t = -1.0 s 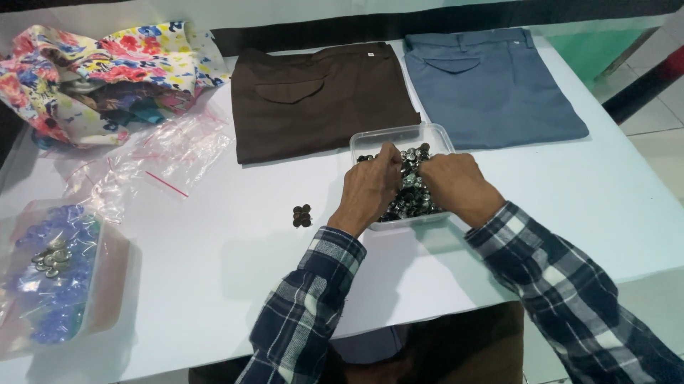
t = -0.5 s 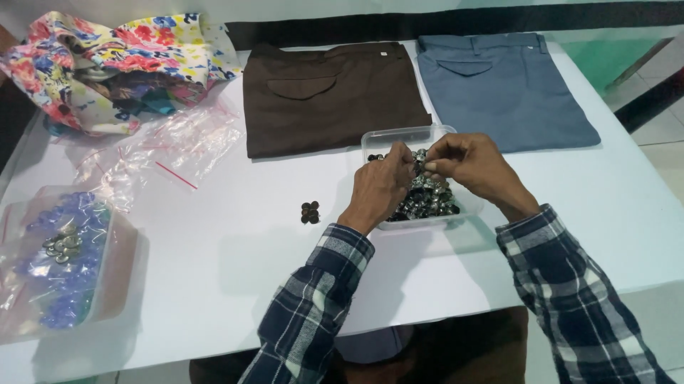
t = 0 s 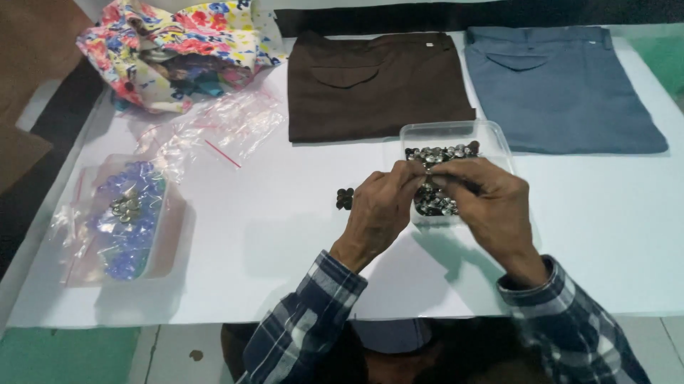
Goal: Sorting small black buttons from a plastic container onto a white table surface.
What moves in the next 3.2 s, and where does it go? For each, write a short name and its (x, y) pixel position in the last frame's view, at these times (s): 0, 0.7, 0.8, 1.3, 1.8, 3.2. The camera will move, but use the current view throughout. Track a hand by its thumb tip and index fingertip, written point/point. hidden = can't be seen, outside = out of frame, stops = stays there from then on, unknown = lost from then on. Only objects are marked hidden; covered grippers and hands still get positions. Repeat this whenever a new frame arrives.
small black button: (423, 176) (337, 218) (336, 219) (333, 220) (334, 217) (339, 210)
small black button: (431, 176) (344, 219) (344, 220) (341, 219) (342, 217) (345, 210)
left hand: (422, 180)/(422, 177) (331, 222)/(335, 218) (329, 221)/(334, 217) (327, 222)/(331, 217) (327, 220)/(331, 215) (335, 214)/(332, 199)
right hand: (436, 180)/(431, 166) (349, 223)/(344, 214) (350, 222)/(345, 212) (346, 220)/(343, 212) (347, 222)/(346, 209) (348, 215)/(353, 199)

